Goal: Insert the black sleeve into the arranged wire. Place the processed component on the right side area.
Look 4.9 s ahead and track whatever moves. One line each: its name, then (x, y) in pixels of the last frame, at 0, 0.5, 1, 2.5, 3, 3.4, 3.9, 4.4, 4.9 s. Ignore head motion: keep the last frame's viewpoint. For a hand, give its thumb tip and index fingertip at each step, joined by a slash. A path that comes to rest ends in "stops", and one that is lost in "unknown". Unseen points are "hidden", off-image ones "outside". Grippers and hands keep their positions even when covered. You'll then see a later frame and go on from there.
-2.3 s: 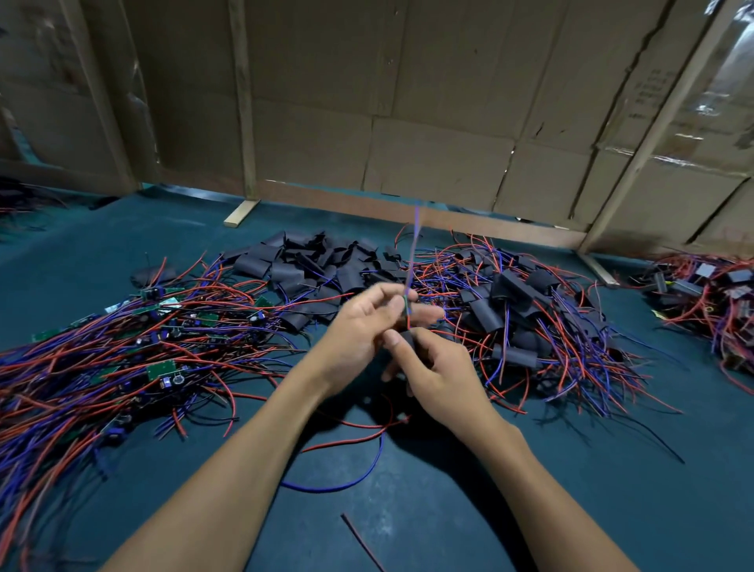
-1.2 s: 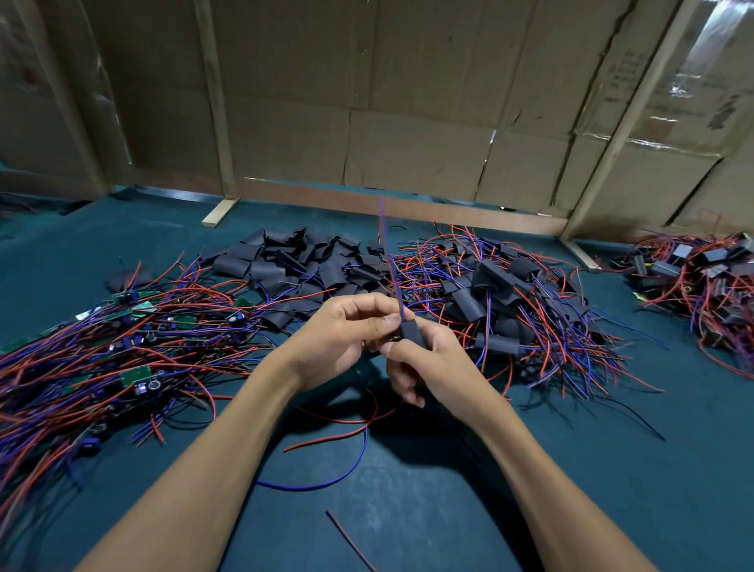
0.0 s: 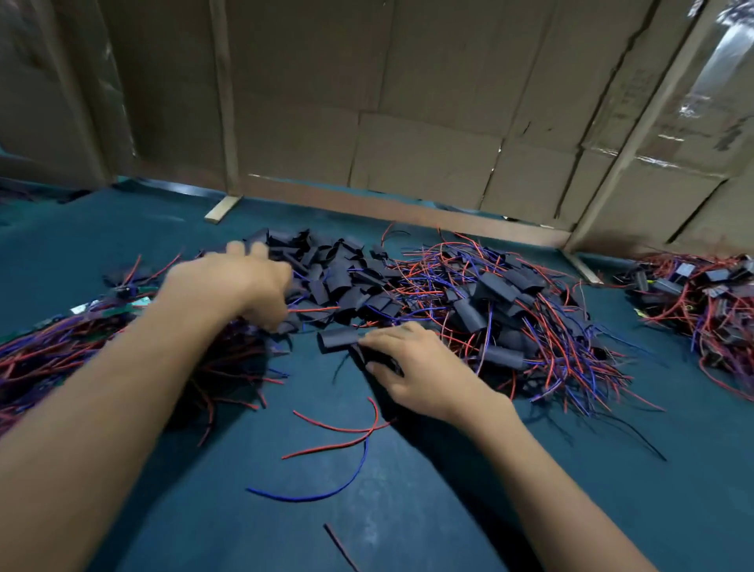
wired circuit board: hidden hidden (320, 316) (358, 231) (363, 255) (307, 225) (302, 227) (281, 234) (314, 214)
black sleeve: (375, 355) (357, 359) (370, 304) (357, 259) (389, 275) (436, 239) (387, 267) (411, 253) (400, 245)
left hand: (269, 326)/(273, 289) (288, 323)/(267, 310) (312, 325)/(312, 312) (383, 206)/(388, 207) (362, 257)/(372, 268) (323, 220)/(330, 231) (299, 195)/(286, 217) (260, 206)/(263, 225) (308, 195)/(306, 194)
right hand: (370, 366)/(358, 339) (348, 365)/(350, 343) (367, 310)/(382, 306) (362, 265)/(359, 268) (398, 274)/(386, 267) (436, 251)/(427, 224) (383, 284)/(374, 260) (406, 264)/(403, 244) (392, 257)/(394, 234)

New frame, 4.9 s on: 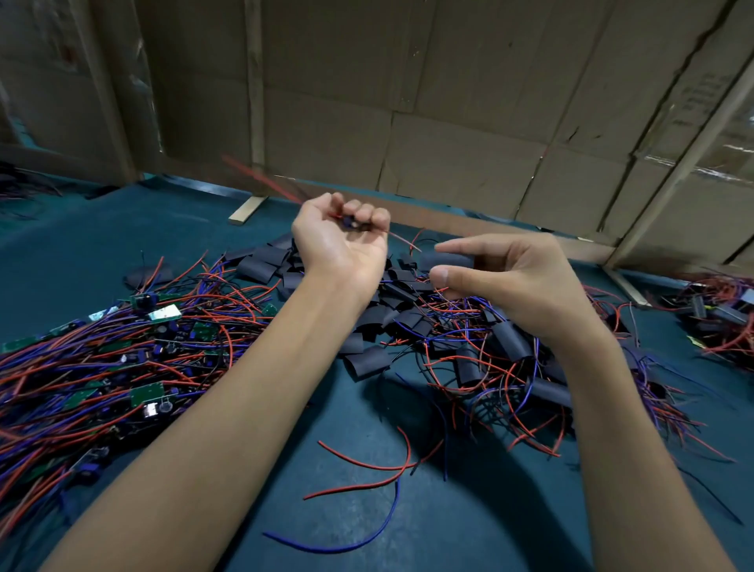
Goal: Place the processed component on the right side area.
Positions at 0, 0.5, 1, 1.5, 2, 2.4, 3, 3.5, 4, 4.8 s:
wired circuit board: (350, 222) (419, 219) (445, 240) (436, 236) (447, 240) (556, 230) hidden hidden hidden hidden
black sleeve: (445, 262) (452, 272) (460, 259) (449, 252) (460, 246) (566, 233) hidden hidden hidden hidden
wired circuit board: hidden hidden hidden hidden hidden hidden (278, 311) (332, 221) (375, 148) (353, 102)
black sleeve: (366, 362) (366, 362) (366, 362) (366, 362) (366, 362) (366, 362) (366, 362) (377, 340) (432, 246) (422, 271)
left hand: (344, 201)/(343, 201) (424, 196)/(439, 180) (454, 221)/(475, 216) (438, 214)/(462, 209) (448, 217)/(471, 214) (323, 271)/(309, 268) (271, 317)/(268, 308) (327, 230)/(325, 228) (373, 165)/(380, 180) (360, 141)/(370, 136)
right hand: (437, 275)/(439, 248) (439, 300)/(441, 260) (442, 286)/(451, 265) (435, 279)/(441, 252) (442, 263)/(448, 234) (542, 242)/(548, 222) (448, 282)/(451, 250) (372, 355)/(367, 348) (442, 211)/(392, 233) (415, 277)/(410, 262)

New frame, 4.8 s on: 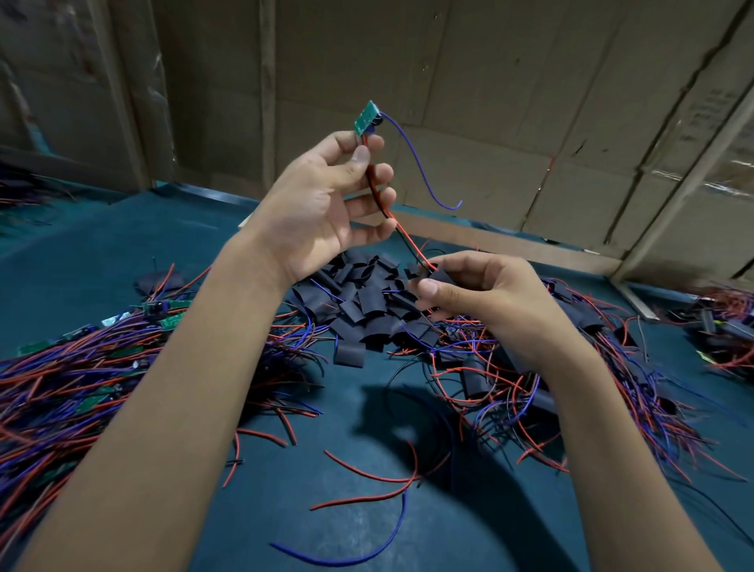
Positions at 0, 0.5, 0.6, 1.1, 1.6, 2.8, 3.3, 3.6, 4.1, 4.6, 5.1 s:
wired circuit board: (368, 118) (379, 115) (379, 114) (458, 217) (407, 241) (430, 248) (532, 252) hidden hidden hidden hidden
black sleeve: (434, 283) (446, 294) (448, 293) (445, 275) (431, 281) (442, 256) (543, 257) (525, 284) (493, 332) stops
wired circuit board: hidden hidden hidden hidden hidden hidden hidden hidden (328, 287) (344, 290) (410, 295)
black sleeve: (349, 354) (349, 354) (349, 354) (349, 354) (349, 354) (349, 354) (349, 354) (349, 354) (352, 344) (396, 255) (471, 222)
left hand: (374, 155)/(383, 150) (381, 157)/(393, 153) (380, 157)/(393, 152) (439, 252)/(449, 253) (434, 231)/(412, 241) (424, 254)/(443, 239) (363, 260)/(368, 240) (289, 339)/(280, 321) (328, 292)/(327, 287) (416, 194)/(413, 182) (415, 206)/(409, 231)
right hand: (425, 289)/(420, 274) (443, 290)/(414, 273) (447, 287)/(416, 272) (434, 266)/(417, 253) (406, 290)/(415, 297) (421, 266)/(432, 238) (508, 258)/(514, 245) (449, 271)/(450, 233) (344, 355)/(350, 328) (401, 275)/(390, 257) (467, 242)/(458, 217)

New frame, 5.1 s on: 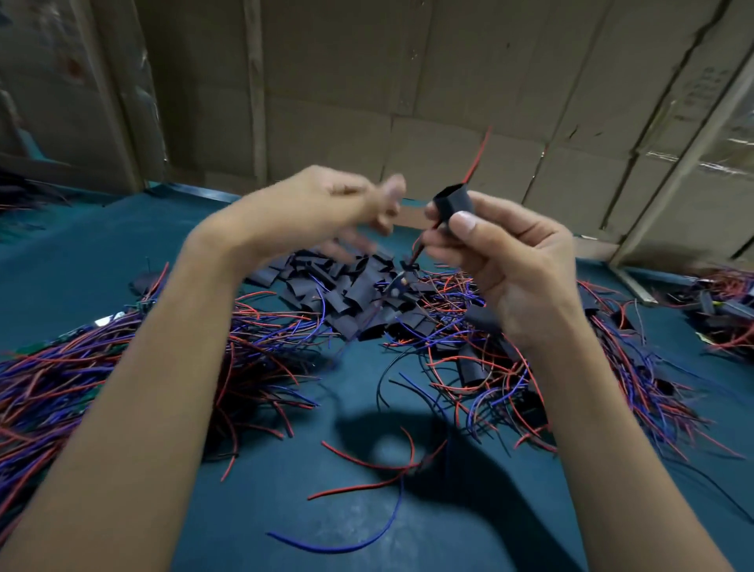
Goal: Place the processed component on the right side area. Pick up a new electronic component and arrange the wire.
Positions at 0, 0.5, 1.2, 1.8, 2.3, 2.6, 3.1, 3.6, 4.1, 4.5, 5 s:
wired circuit board: (398, 283) (418, 218) (347, 179) (333, 177) (328, 175) (377, 158) (419, 200) (416, 224) (441, 235) (442, 249) (467, 240)
black sleeve: (454, 206) (525, 179) (419, 294) (408, 314) (415, 304) (420, 275) (435, 262) (438, 254) (448, 244) (450, 255) (475, 246)
left hand: (400, 193)/(396, 220) (418, 247)/(425, 245) (364, 184)/(375, 189) (349, 171)/(371, 173) (347, 169)/(366, 167) (398, 168)/(422, 181) (433, 221)/(448, 236) (417, 198)/(434, 205) (440, 213)/(438, 222) (443, 235)/(424, 212) (439, 219)/(436, 207)
right hand: (453, 228)/(444, 203) (521, 194)/(513, 177) (420, 310)/(424, 293) (411, 321)/(407, 304) (412, 304)/(397, 302) (418, 275)/(404, 270) (436, 262)/(428, 256) (440, 263)/(439, 240) (428, 257)/(421, 234) (428, 261)/(420, 246) (450, 257)/(435, 223)

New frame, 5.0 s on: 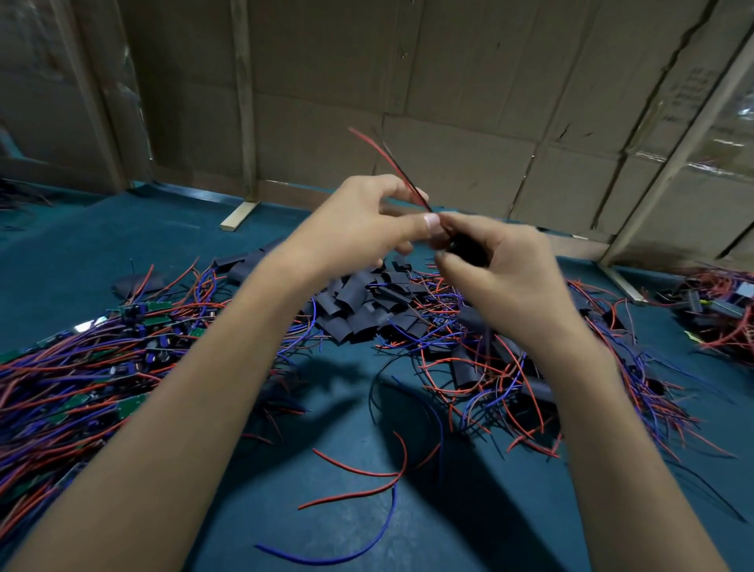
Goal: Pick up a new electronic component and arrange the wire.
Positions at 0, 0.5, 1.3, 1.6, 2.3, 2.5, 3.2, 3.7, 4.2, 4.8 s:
wired circuit board: hidden hidden (309, 308) (370, 304) (504, 229) (510, 228) (568, 197) (599, 203) (601, 211) (599, 212)
black sleeve: hidden hidden hidden hidden hidden (346, 327) (395, 265) (431, 276) (442, 290) (453, 302)
left hand: (431, 220)/(428, 208) (301, 332)/(272, 316) (394, 192)/(383, 193) (407, 133)/(400, 140) (341, 332)/(343, 310) (349, 329)/(339, 314) (410, 249)/(433, 265) (443, 283)/(461, 269) (452, 311)/(470, 271) (463, 325)/(485, 279)
right hand: (443, 258)/(428, 224) (536, 297)/(511, 256) (357, 288)/(352, 258) (378, 297)/(365, 282) (517, 216)/(513, 217) (524, 215)/(517, 214) (577, 175)/(561, 184) (611, 180)/(596, 192) (608, 191)/(599, 201) (606, 190)/(595, 202)

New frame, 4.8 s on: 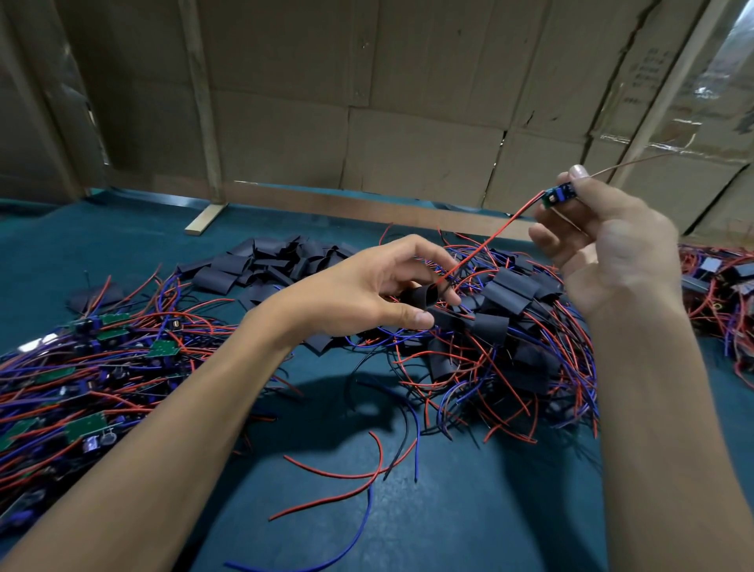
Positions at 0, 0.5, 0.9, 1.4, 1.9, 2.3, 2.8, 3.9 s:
wired circuit board: (558, 195) (554, 194) (554, 196) (546, 189) (482, 195) (462, 205) (441, 245) (503, 237)
black sleeve: (419, 295) (415, 301) (420, 305) (417, 280) (416, 259) (415, 260) (425, 277) (503, 237)
left hand: (431, 318)/(451, 269) (427, 324)/(443, 282) (431, 329)/(447, 285) (429, 296)/(438, 260) (433, 274)/(434, 231) (421, 249)/(444, 222) (427, 268)/(460, 234) (370, 257)/(348, 258)
right hand: (564, 173)/(554, 185) (559, 172)/(552, 186) (560, 172)/(549, 186) (559, 162)/(549, 178) (493, 170)/(494, 185) (467, 178)/(470, 196) (447, 223)/(441, 223) (515, 228)/(511, 229)

